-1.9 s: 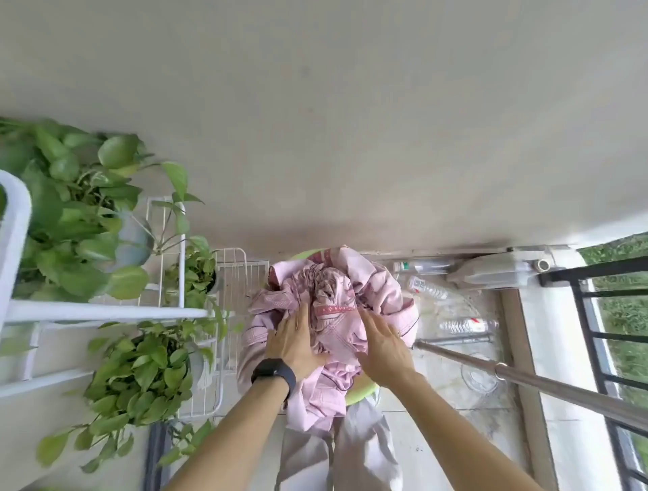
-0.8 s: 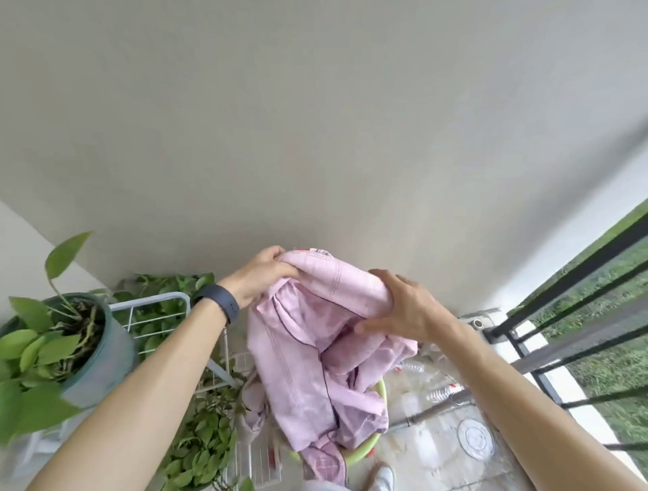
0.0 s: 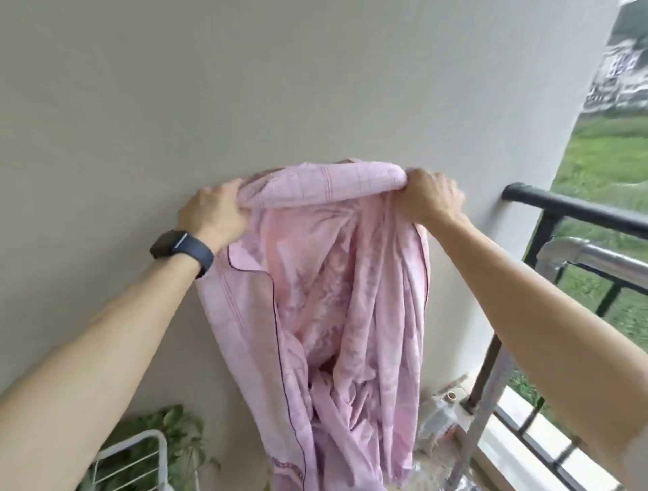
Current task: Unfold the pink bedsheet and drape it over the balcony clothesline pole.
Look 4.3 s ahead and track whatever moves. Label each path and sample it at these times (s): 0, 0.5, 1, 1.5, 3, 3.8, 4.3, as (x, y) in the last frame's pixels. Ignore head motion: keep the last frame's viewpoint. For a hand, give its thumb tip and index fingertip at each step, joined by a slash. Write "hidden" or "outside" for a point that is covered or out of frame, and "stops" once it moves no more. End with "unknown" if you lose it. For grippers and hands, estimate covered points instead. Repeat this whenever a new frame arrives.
pink patterned bedsheet: (324, 324) (354, 270) (428, 246) (532, 264) hidden outside outside
left hand: (240, 203)/(244, 183) (251, 114)/(270, 97) (340, 79)/(356, 61) outside unknown
right hand: (400, 191)/(405, 189) (463, 111)/(459, 96) (551, 100)/(548, 85) outside unknown

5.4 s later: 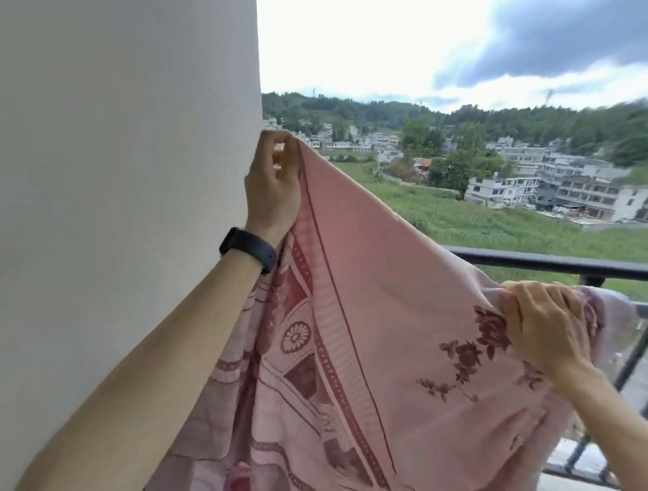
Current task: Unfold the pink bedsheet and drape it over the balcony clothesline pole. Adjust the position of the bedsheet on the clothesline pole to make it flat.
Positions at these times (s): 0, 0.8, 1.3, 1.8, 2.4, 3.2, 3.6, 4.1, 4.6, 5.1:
pink patterned bedsheet: (370, 349) (441, 431) (423, 385) (442, 398) (426, 388) (454, 415) (457, 407) (457, 427) (423, 418) (426, 393)
left hand: (291, 141)/(293, 144) (288, 304)/(280, 287) (346, 201)/(346, 201) (446, 306)/(451, 297) (274, 257)/(276, 254) (317, 293)/(305, 291) (337, 296)/(320, 289) (322, 329)/(315, 333) (272, 398)/(266, 415) (285, 431)/(283, 446)
right hand: (509, 292)/(510, 296) (467, 306)/(466, 278) (494, 288)/(491, 300) (480, 294)/(471, 271) (473, 286)/(475, 297) (401, 289)/(409, 269) (554, 339)/(543, 291) (423, 305)/(437, 271) (471, 421)/(471, 400) (524, 451)/(534, 478)

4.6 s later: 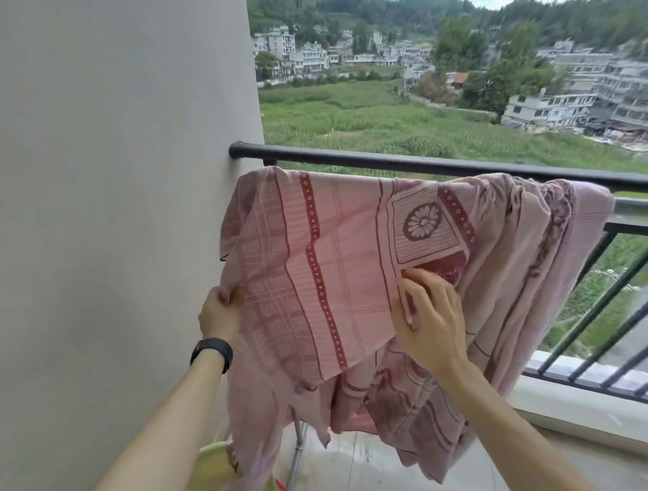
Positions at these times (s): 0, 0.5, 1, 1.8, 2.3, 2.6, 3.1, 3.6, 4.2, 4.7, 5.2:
pink patterned bedsheet: (380, 309) (395, 294) (396, 298) (375, 278) (400, 297) (407, 321) (428, 318) (397, 314) (376, 296) (377, 303) (392, 279)
left hand: (236, 288)/(232, 301) (252, 315)/(251, 327) (281, 331)/(255, 326) (257, 153)/(267, 163) (371, 190)/(371, 190) (322, 242)/(320, 248) (285, 237)/(291, 241) (235, 223)/(240, 223) (226, 197)/(229, 194) (224, 201)/(225, 205) (279, 152)/(277, 160)
right hand: (401, 298)/(403, 281) (462, 330)/(470, 352) (485, 355)/(519, 352) (328, 149)/(345, 180) (471, 215)/(469, 210) (409, 262)/(407, 259) (358, 183)/(368, 178) (349, 188)/(363, 168) (363, 187)/(370, 177) (366, 212)/(376, 202) (414, 159)/(434, 205)

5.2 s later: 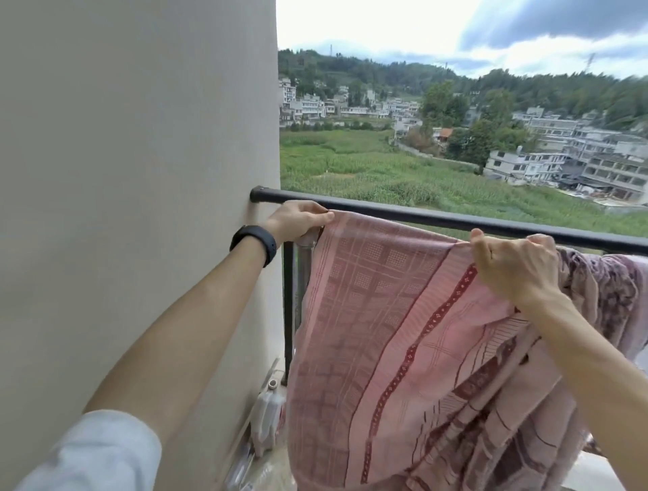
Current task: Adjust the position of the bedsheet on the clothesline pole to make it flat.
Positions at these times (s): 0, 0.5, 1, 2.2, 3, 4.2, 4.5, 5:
pink patterned bedsheet: (456, 354) (492, 374) (502, 400) (481, 340) (502, 350) (486, 410) (512, 374) (480, 345)
left hand: (336, 212)/(330, 219) (349, 217)/(344, 220) (403, 336)/(362, 301) (370, 407)/(369, 384) (341, 419)/(330, 438) (388, 306)/(373, 292) (409, 267)/(398, 265) (323, 240)/(318, 245)
right hand: (476, 230)/(494, 276) (431, 234)/(439, 235) (505, 320)/(499, 311) outside/(434, 482) outside (438, 320)/(430, 302) (458, 253)/(457, 235) (364, 233)/(360, 227)

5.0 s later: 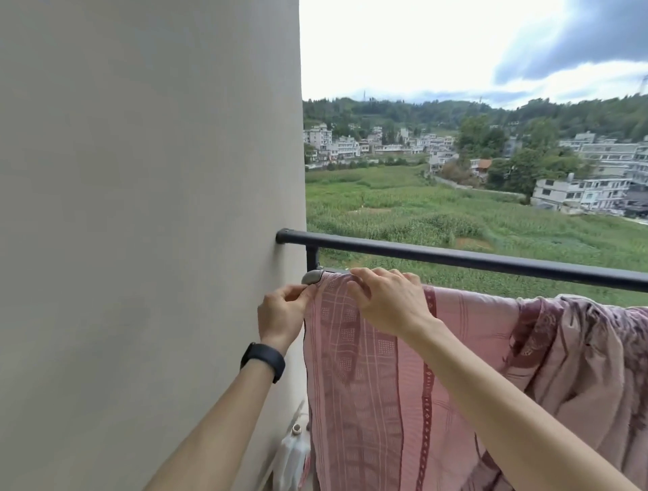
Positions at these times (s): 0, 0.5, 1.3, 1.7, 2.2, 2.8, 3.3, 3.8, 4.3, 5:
pink patterned bedsheet: (461, 395) (403, 369) (414, 391) (424, 404) (448, 404) (575, 412) outside outside outside (487, 438)
left hand: (315, 283)/(311, 288) (282, 275)/(281, 281) (275, 266)/(281, 274) (283, 279)/(284, 285) (390, 304)/(388, 268) (493, 300)/(469, 285) (508, 307)/(484, 301) (489, 303)/(460, 295) (516, 316)/(507, 291) (326, 371)/(310, 359)
right hand: (351, 277)/(351, 270) (309, 264)/(317, 267) (336, 283)/(352, 278) (391, 306)/(402, 277) (508, 336)/(534, 310) outside outside outside outside (373, 322)/(376, 277)

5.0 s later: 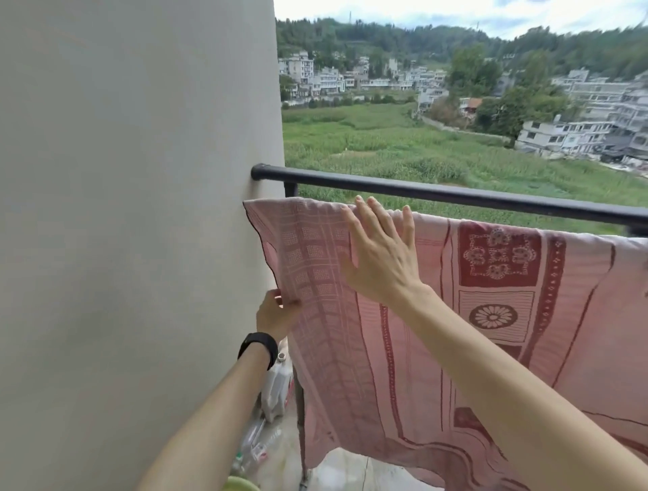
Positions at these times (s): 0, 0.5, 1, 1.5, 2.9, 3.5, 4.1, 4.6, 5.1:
pink patterned bedsheet: (446, 349) (395, 343) (358, 332) (357, 314) (423, 348) (382, 337) (389, 319) (425, 322) (538, 356)
left hand: (301, 301)/(285, 291) (293, 364)/(293, 363) (240, 324)/(233, 335) (256, 255)/(259, 252) (304, 288)/(294, 284) (253, 290)/(246, 292) (260, 205)/(264, 209) (340, 198)/(336, 194) (351, 211)/(344, 207)
right hand: (342, 249)/(346, 204) (264, 240)/(282, 196) (257, 210)/(283, 195) (314, 202)/(342, 220) (318, 223)/(334, 198) (259, 202)/(269, 206) (347, 213)/(354, 211) (445, 207)/(447, 211) outside

